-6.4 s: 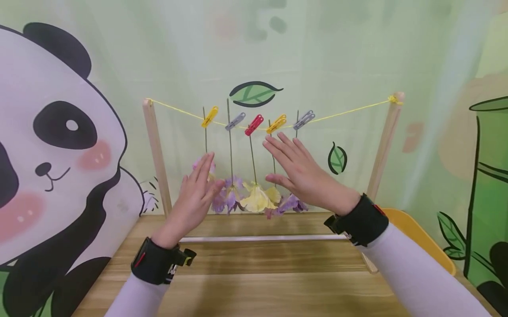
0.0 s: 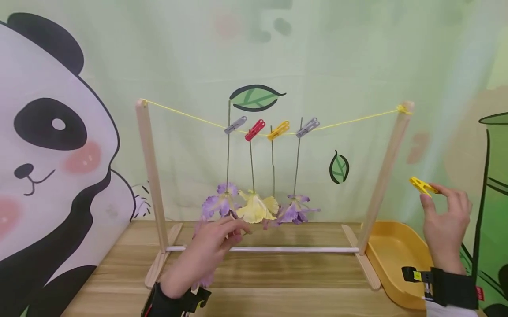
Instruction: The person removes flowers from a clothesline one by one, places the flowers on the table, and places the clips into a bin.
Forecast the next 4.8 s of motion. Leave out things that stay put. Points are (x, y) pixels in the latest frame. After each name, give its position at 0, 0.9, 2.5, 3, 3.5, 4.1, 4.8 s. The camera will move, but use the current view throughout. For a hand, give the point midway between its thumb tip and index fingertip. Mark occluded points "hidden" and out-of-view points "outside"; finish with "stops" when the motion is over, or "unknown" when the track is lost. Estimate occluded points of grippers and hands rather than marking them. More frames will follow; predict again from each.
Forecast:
yellow clothespin: (423, 186) (406, 206) hidden (392, 262) (392, 262) hidden hidden
right hand: (409, 187) (394, 205) unknown

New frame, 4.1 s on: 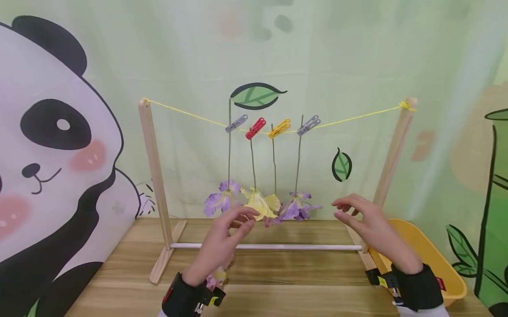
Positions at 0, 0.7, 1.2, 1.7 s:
left hand: (253, 213) (238, 182) (232, 169) (228, 156)
right hand: (325, 206) (301, 173) (287, 150) (269, 129)

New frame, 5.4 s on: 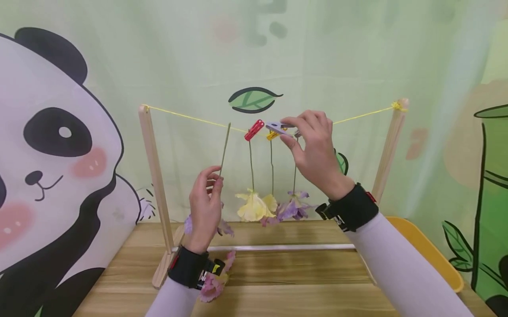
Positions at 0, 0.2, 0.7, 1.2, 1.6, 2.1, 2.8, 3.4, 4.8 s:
purple artificial flower: (221, 225) (222, 230) (222, 246) (221, 252) (220, 254) (192, 247) (199, 251) (208, 270) (207, 270)
gray clothespin: (278, 129) (292, 133) (333, 148) (366, 164) (393, 177) (428, 180) (415, 202) (400, 222) (392, 247)
left hand: (221, 173) (223, 177) (223, 191) (222, 198) (225, 200) (242, 208) (262, 245) (262, 269) (265, 265)
right hand: (276, 132) (290, 137) (326, 150) (356, 166) (381, 177) (413, 179) (402, 199) (384, 219) (379, 238)

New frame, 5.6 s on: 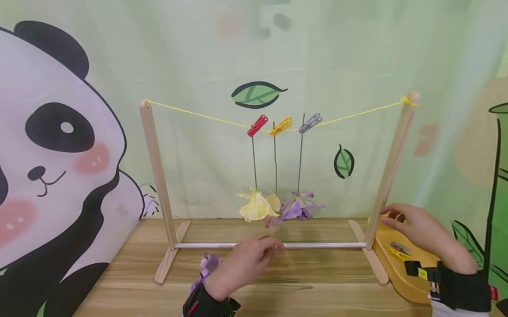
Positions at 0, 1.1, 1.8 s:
left hand: (275, 243) (257, 195) (250, 162)
right hand: (365, 212) (309, 180) (282, 142)

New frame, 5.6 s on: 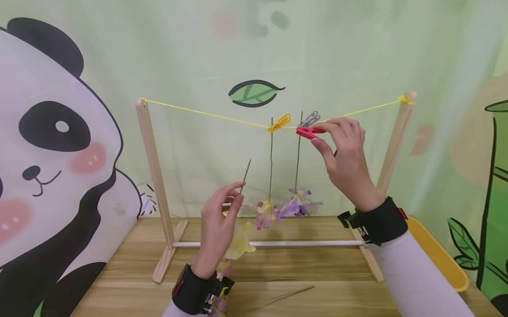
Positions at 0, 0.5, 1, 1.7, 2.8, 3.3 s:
yellow artificial flower: (239, 240) (233, 259) (221, 268) (207, 258) (223, 264) (224, 264)
red clothespin: (310, 132) (363, 134) (408, 149) (423, 180) (403, 231) (403, 240)
left hand: (242, 189) (247, 203) (253, 216) (264, 242) (269, 264) (268, 266)
right hand: (305, 137) (352, 138) (394, 151) (408, 179) (390, 228) (392, 239)

